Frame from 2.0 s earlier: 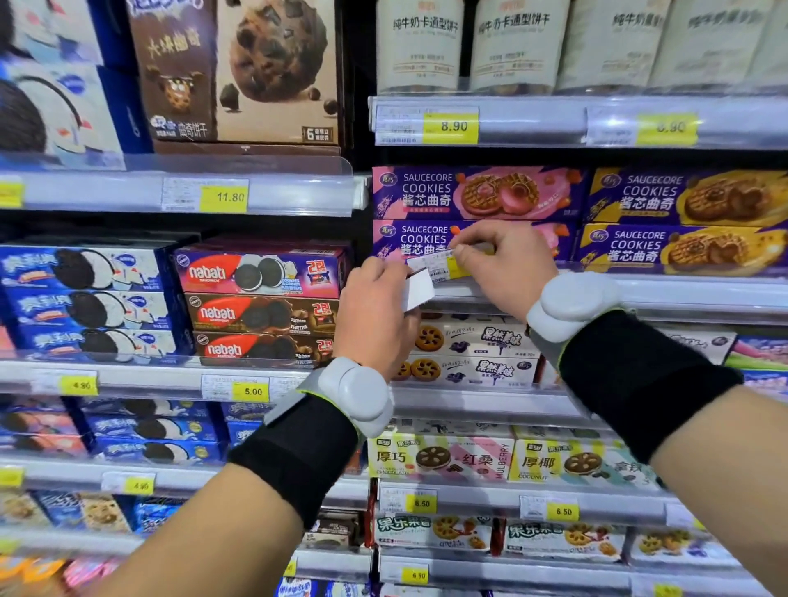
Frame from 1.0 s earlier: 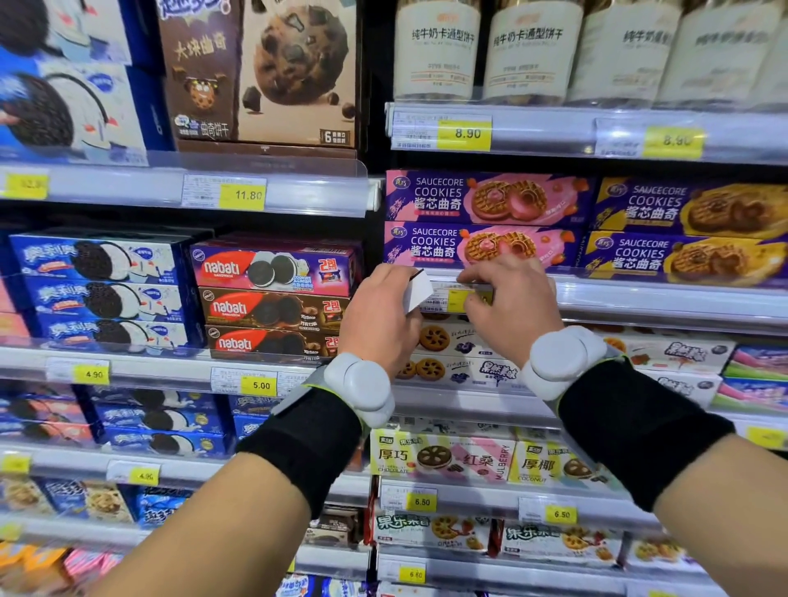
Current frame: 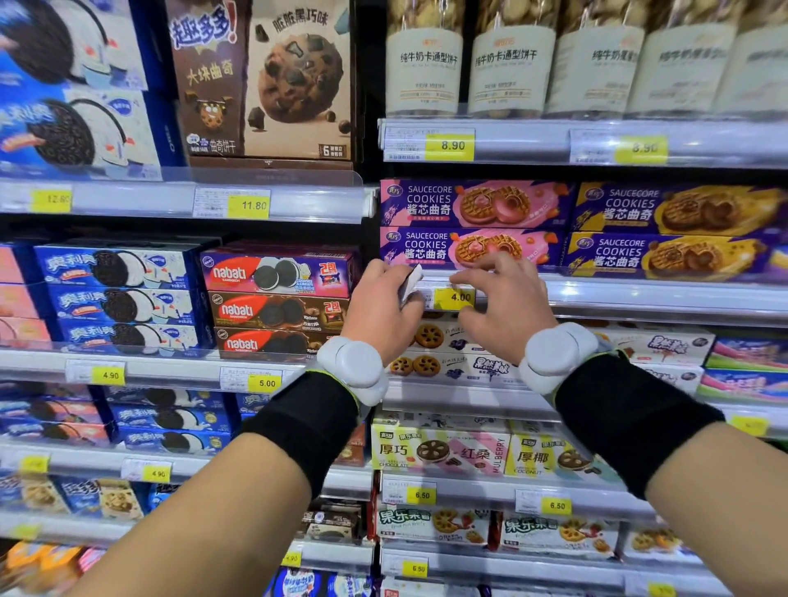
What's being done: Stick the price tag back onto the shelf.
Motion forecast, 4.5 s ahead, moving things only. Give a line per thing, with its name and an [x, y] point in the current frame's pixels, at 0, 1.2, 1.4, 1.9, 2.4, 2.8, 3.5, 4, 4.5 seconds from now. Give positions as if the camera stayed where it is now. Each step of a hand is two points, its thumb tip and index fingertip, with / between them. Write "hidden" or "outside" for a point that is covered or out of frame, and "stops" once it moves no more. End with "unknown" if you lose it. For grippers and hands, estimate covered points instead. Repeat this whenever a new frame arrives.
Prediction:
white and yellow 4.00 price tag: hidden [542, 314] [561, 330] [588, 303] [630, 284] [622, 283] [628, 268] [616, 277] [624, 292]
white and yellow 4.00 price tag: [411, 283] [483, 304] [499, 298] [529, 284] [575, 286] [572, 286] [581, 286] [586, 294] [587, 294]
left hand: [416, 290]/[418, 276] [512, 292]/[500, 325] [529, 300]/[520, 319] [564, 287]/[563, 300] [582, 303]/[564, 285] [579, 306]/[563, 272] [574, 300]/[566, 276] stops
right hand: [465, 307]/[452, 277] [561, 280]/[549, 277] [558, 289]/[541, 279] [611, 292]/[607, 298] [652, 273]/[644, 275] [643, 271]/[634, 277] [654, 258]/[643, 262] [643, 262]/[631, 266] [647, 271]/[635, 273]

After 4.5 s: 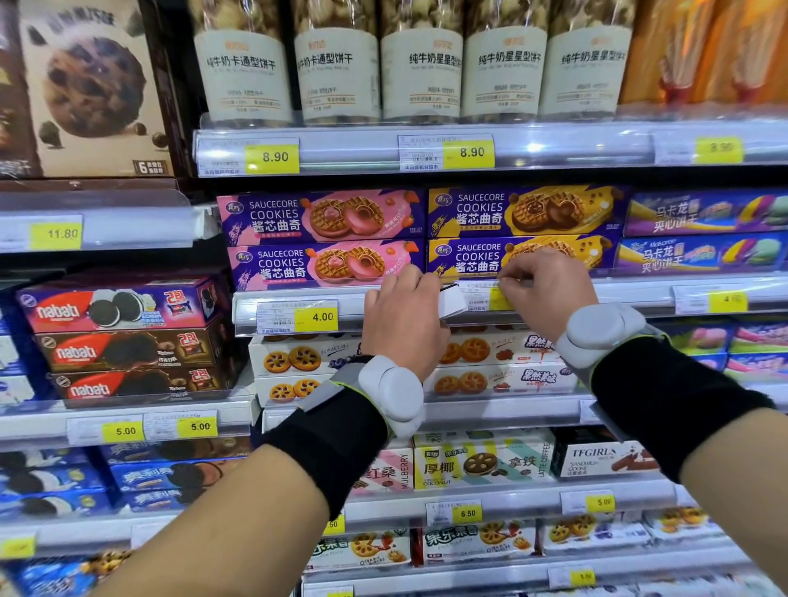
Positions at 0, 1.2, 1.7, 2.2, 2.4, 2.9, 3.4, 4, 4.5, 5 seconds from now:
white and yellow 4.00 price tag: hidden hidden hidden hidden hidden [314, 417] [293, 448] [270, 424] [297, 414] [307, 405]
white and yellow 4.00 price tag: [451, 302] [448, 300] [411, 310] [377, 371] [361, 386] [297, 403] [252, 413] [220, 420] [271, 431] [287, 429]
left hand: [441, 315]/[434, 285] [437, 312]/[432, 281] [430, 315]/[418, 321] [378, 367]/[395, 367] [368, 380]/[382, 385] [323, 393]/[323, 404] [287, 416]/[276, 432] [254, 420]/[253, 434] [267, 442]/[257, 418] [258, 439]/[267, 409]
right hand: [507, 273]/[499, 276] [508, 319]/[508, 292] [500, 339]/[506, 290] [442, 358]/[441, 338] [389, 359]/[387, 362] [342, 380]/[338, 382] [300, 393]/[290, 398] [310, 412]/[304, 418] [334, 402]/[329, 410] [341, 397]/[337, 400]

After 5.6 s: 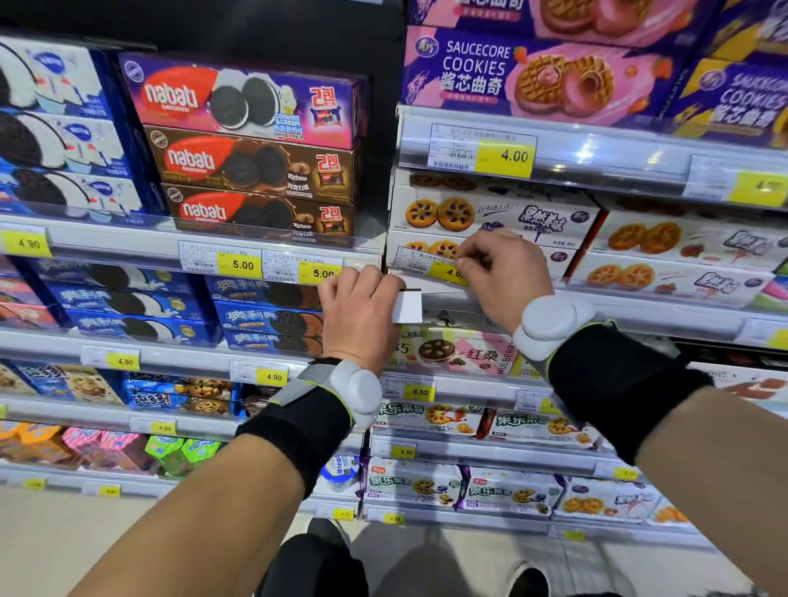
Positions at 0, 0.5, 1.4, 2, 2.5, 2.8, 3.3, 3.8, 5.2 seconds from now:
white and yellow 4.00 price tag: [432, 267] [427, 294] stops
white and yellow 4.00 price tag: [408, 306] [406, 305] [404, 293] [412, 302] [464, 287] [498, 317] [562, 324] [622, 322] [613, 299]
left hand: [375, 321]/[388, 291] [376, 321]/[388, 289] [383, 306]/[391, 273] [420, 304]/[409, 289] [475, 294]/[476, 298] [508, 308]/[510, 322] [561, 314]/[559, 318] [614, 318]/[588, 326] [566, 320]/[563, 304]
right hand: [462, 259]/[456, 260] [458, 275]/[446, 279] [463, 298]/[451, 276] [486, 320]/[473, 301] [535, 339]/[525, 326] [559, 348]/[548, 333] [593, 331]/[587, 337] [666, 315]/[658, 317] [661, 289]/[651, 285]

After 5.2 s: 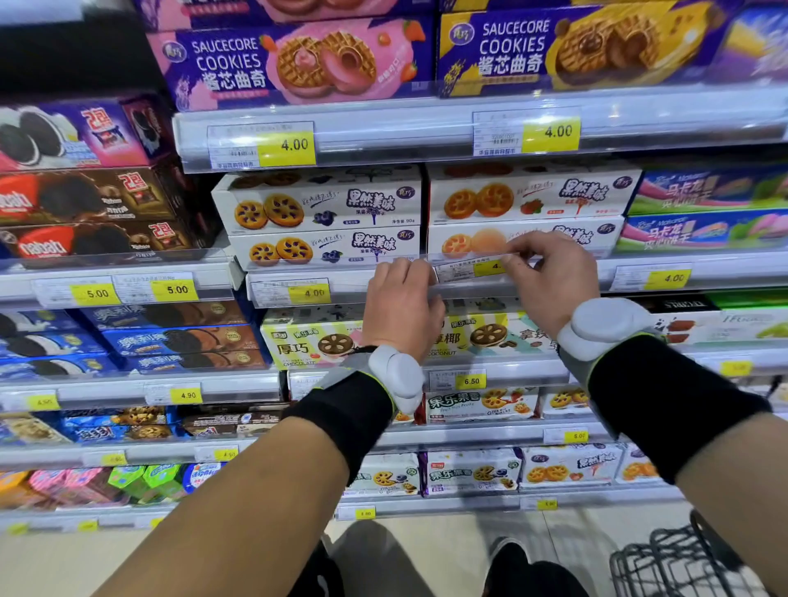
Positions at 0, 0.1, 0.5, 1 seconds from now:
right hand: [510, 251]/[505, 248] [507, 249]/[499, 246] [495, 250]/[483, 246] [510, 262]/[503, 259]

